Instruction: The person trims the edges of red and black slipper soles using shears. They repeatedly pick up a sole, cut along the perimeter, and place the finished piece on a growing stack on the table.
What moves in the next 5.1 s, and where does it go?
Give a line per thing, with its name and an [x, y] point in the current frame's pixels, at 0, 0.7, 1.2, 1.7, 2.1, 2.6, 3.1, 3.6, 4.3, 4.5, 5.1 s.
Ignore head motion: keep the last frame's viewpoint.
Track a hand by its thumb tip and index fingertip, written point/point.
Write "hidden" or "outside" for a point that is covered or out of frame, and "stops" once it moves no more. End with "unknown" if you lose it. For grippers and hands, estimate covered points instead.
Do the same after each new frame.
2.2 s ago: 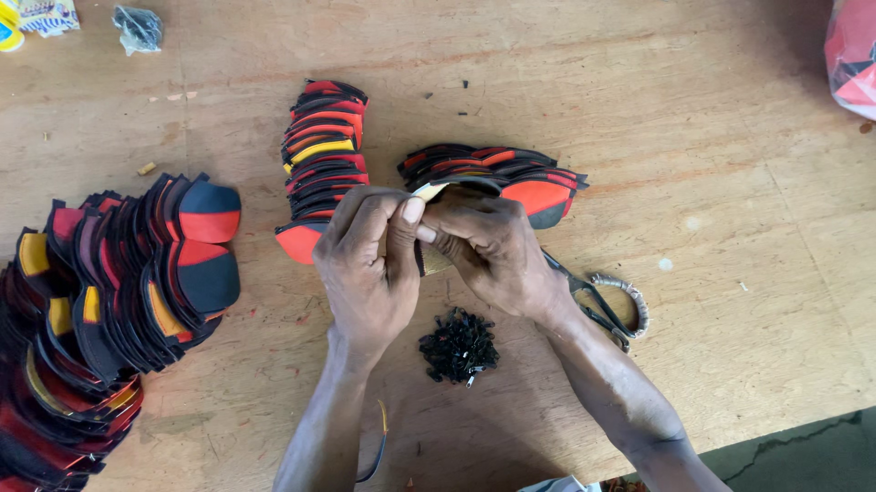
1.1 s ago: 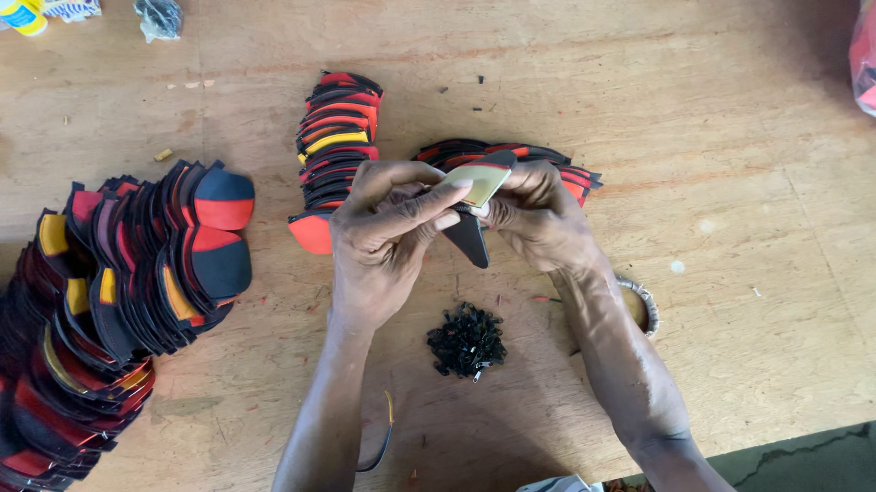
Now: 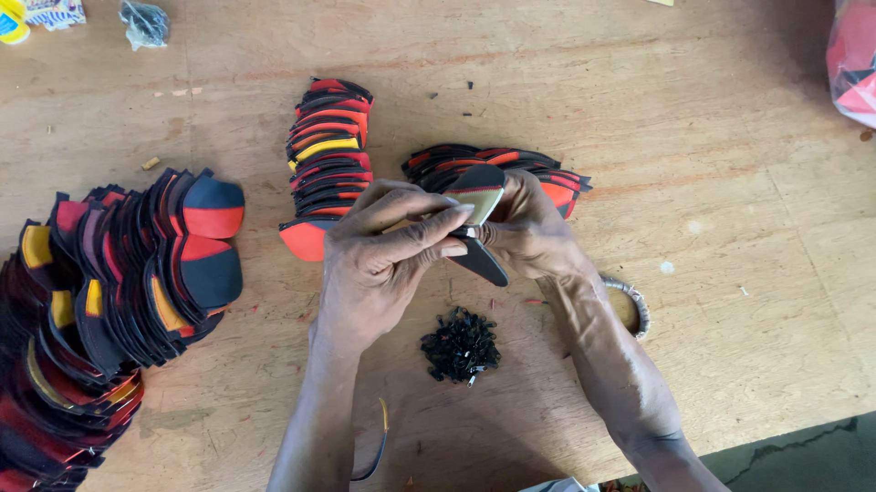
yellow and black leather piece: [476, 219] [454, 222] [447, 215] [448, 214] [448, 218] [448, 218] [448, 221] [448, 230] [425, 218] [431, 218] [440, 271]
left hand: [461, 249]/[467, 206] [429, 202]/[423, 181] [429, 207]/[424, 186] [430, 205]/[426, 189] [429, 200]/[426, 187] [432, 200]/[427, 187] [428, 201]/[426, 190] [431, 208]/[424, 203] [434, 224]/[429, 197] [430, 229]/[433, 199] [448, 266]/[448, 245]
right hand: [468, 230]/[455, 205] [461, 196]/[489, 180] [451, 209]/[463, 187] [458, 203]/[464, 185] [457, 201]/[466, 187] [460, 203]/[472, 189] [459, 205]/[473, 194] [450, 219]/[454, 195] [456, 223]/[461, 192] [455, 227]/[464, 197] [463, 268]/[464, 248]

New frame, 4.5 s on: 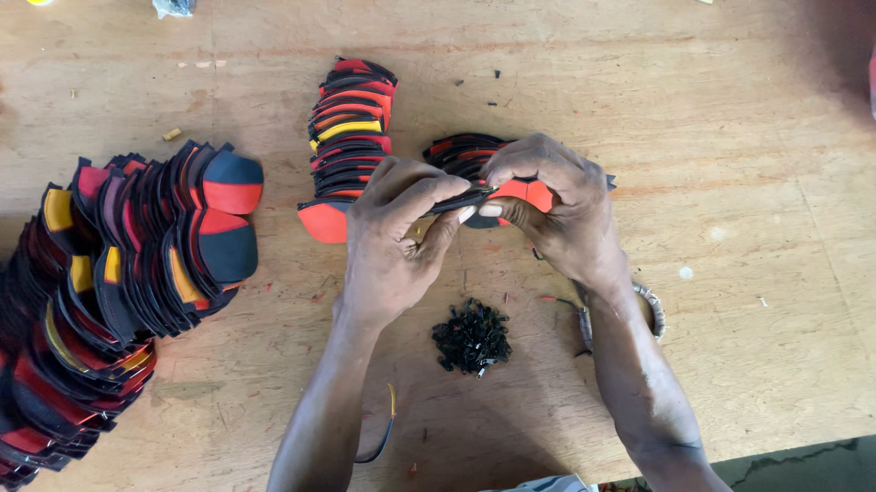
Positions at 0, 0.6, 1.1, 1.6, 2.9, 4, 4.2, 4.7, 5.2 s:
yellow and black leather piece: [457, 201] [463, 255] [452, 221] [457, 210] [452, 202] [455, 201] [451, 199] [458, 197] [463, 191]
left hand: [455, 212]/[462, 181] [472, 251]/[474, 229] [461, 224]/[462, 199] [464, 207]/[463, 186] [447, 214]/[444, 183] [453, 216]/[452, 187] [446, 210]/[446, 180] [448, 207]/[431, 166] [446, 204]/[432, 170]
right hand: [480, 211]/[492, 181] [486, 253]/[489, 233] [488, 221]/[487, 199] [478, 205]/[493, 182] [489, 216]/[506, 176] [486, 203]/[500, 181] [481, 202]/[495, 179] [506, 180]/[516, 170] [510, 175]/[522, 161]

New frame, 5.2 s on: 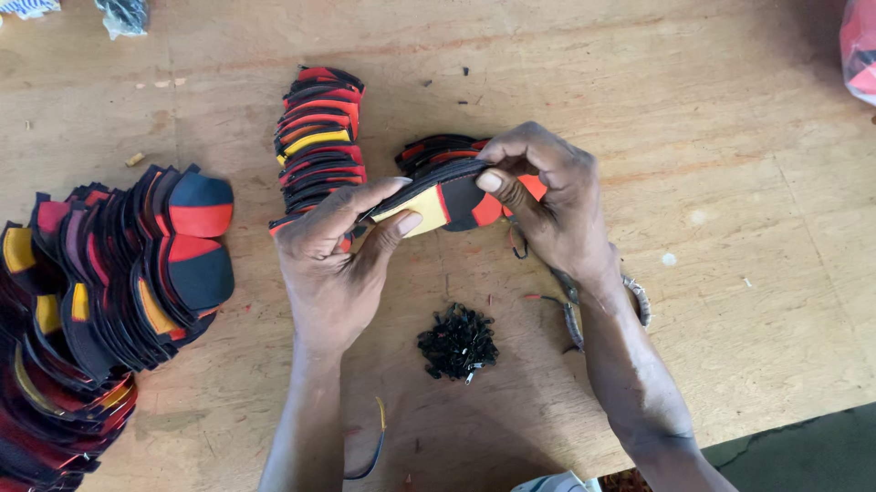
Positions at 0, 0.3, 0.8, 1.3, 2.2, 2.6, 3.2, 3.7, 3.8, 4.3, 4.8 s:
yellow and black leather piece: [431, 200] [438, 206] [430, 202] [432, 202] [413, 220] [431, 251] [393, 270] [352, 250] [352, 253] [339, 264] [339, 264]
left hand: [414, 214]/[396, 181] [397, 214]/[382, 177] [388, 211]/[372, 176] [397, 210]/[383, 172] [419, 215]/[405, 196] [431, 241]/[434, 214] [405, 274]/[356, 226] [378, 265]/[273, 224] [375, 263]/[276, 226] [395, 265]/[356, 214] [434, 261]/[426, 218]
right hand: [478, 180]/[490, 165] [490, 186]/[497, 184] [486, 175]/[487, 167] [483, 170]/[488, 165] [448, 215]/[454, 185] [454, 238]/[461, 216] [430, 263]/[430, 245] [391, 250]/[394, 236] [392, 246]/[396, 226] [422, 273]/[410, 235] [442, 271]/[428, 238]

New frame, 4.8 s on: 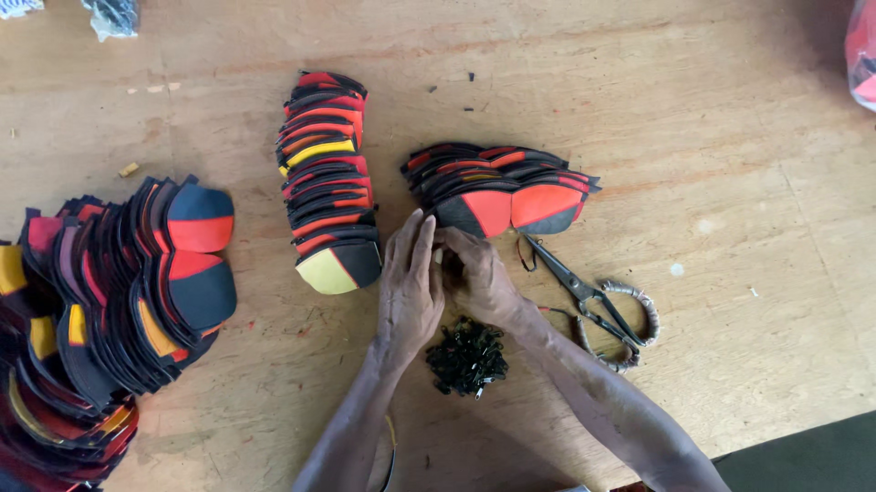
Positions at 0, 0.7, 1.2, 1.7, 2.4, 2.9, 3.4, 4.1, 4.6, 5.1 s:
red and black leather piece: [511, 210] [511, 210] [511, 210] [511, 210] [511, 210] [511, 210] [511, 210] [492, 224] [490, 233] [471, 214]
stack of red and black leather pieces: [500, 172] [500, 172] [500, 172] [500, 172] [500, 172] [500, 172] [490, 162] [477, 177] [483, 190] [465, 247]
left hand: [434, 257]/[428, 214] [433, 260]/[434, 212] [430, 259]/[436, 213] [436, 259]/[440, 214] [441, 251]/[430, 211] [475, 241]/[476, 200] [505, 173]/[478, 140] [507, 159]/[485, 126] [455, 199]/[448, 171] [464, 226]/[460, 199]
right hand: [443, 267]/[429, 234] [441, 264]/[429, 235] [443, 267]/[431, 237] [451, 268]/[435, 242] [450, 268]/[435, 235] [519, 273]/[508, 246] [517, 281]/[515, 274] [504, 252]/[509, 208] [500, 252]/[523, 216] [477, 220]/[485, 197]

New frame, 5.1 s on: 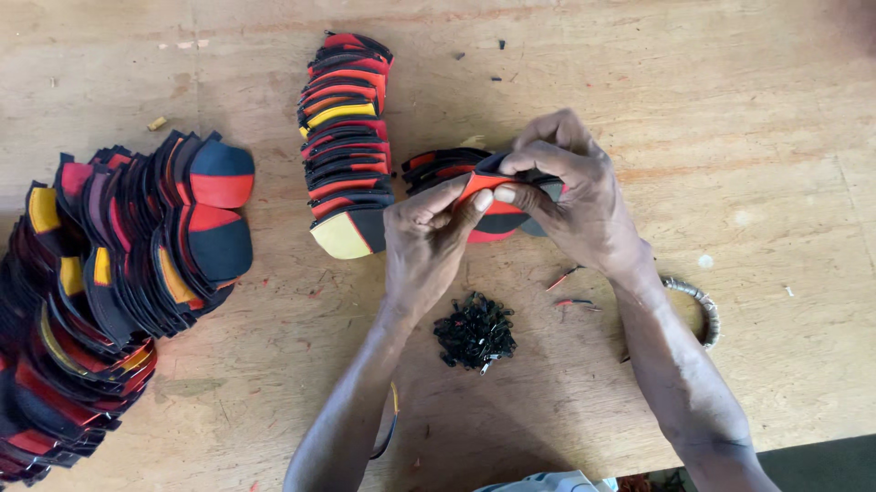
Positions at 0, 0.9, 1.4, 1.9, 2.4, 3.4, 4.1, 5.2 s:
red and black leather piece: [493, 184] [485, 189] [483, 192] [460, 179] [462, 180] [495, 239] [471, 220] [464, 228]
shears with wrapped handles: [687, 307] [687, 307] [687, 307] [687, 307] [687, 307] [687, 307] [642, 284] [514, 260]
left hand: [486, 197]/[484, 170] [478, 197]/[468, 174] [449, 186]/[441, 167] [405, 172]/[408, 161] [406, 175]/[412, 164] [520, 222]/[513, 213] [485, 199]/[483, 190] [479, 206]/[475, 202]
right hand: [500, 193]/[509, 169] [491, 186]/[498, 171] [491, 190]/[513, 160] [504, 177]/[514, 173] [504, 171]/[542, 175] [520, 244]/[549, 232] [668, 333]/[664, 319] [509, 305]/[509, 280]

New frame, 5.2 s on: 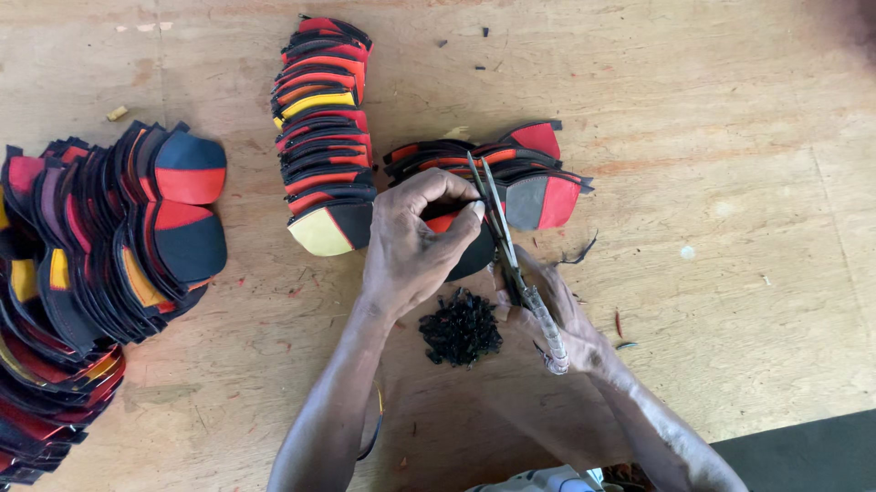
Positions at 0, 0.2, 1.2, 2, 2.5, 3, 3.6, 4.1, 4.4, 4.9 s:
red and black leather piece: [460, 234] [460, 235] hidden [446, 266] [435, 261] [437, 256] [434, 256] [427, 258] [441, 245] [444, 245]
shears with wrapped handles: [513, 271] [512, 270] [541, 224] [552, 222] stops
small black zipper slider: hidden hidden hidden hidden hidden hidden [488, 296] [495, 285] [506, 225] [503, 194]
left hand: [475, 209]/[470, 205] [475, 208]/[470, 203] [477, 257]/[478, 246] [449, 265]/[444, 233] [444, 245]/[424, 231] [448, 238]/[426, 225] [443, 235]/[428, 223] [437, 230]/[439, 211] [453, 219]/[446, 205] [476, 201]/[469, 190]
right hand: [503, 312]/[502, 283] [501, 309]/[503, 283] [550, 259]/[565, 219] [485, 319]/[479, 311] [486, 314]/[490, 301] [485, 310]/[495, 295] [492, 297]/[499, 291] [500, 286]/[493, 276] [517, 236]/[515, 220] [516, 199]/[509, 184]

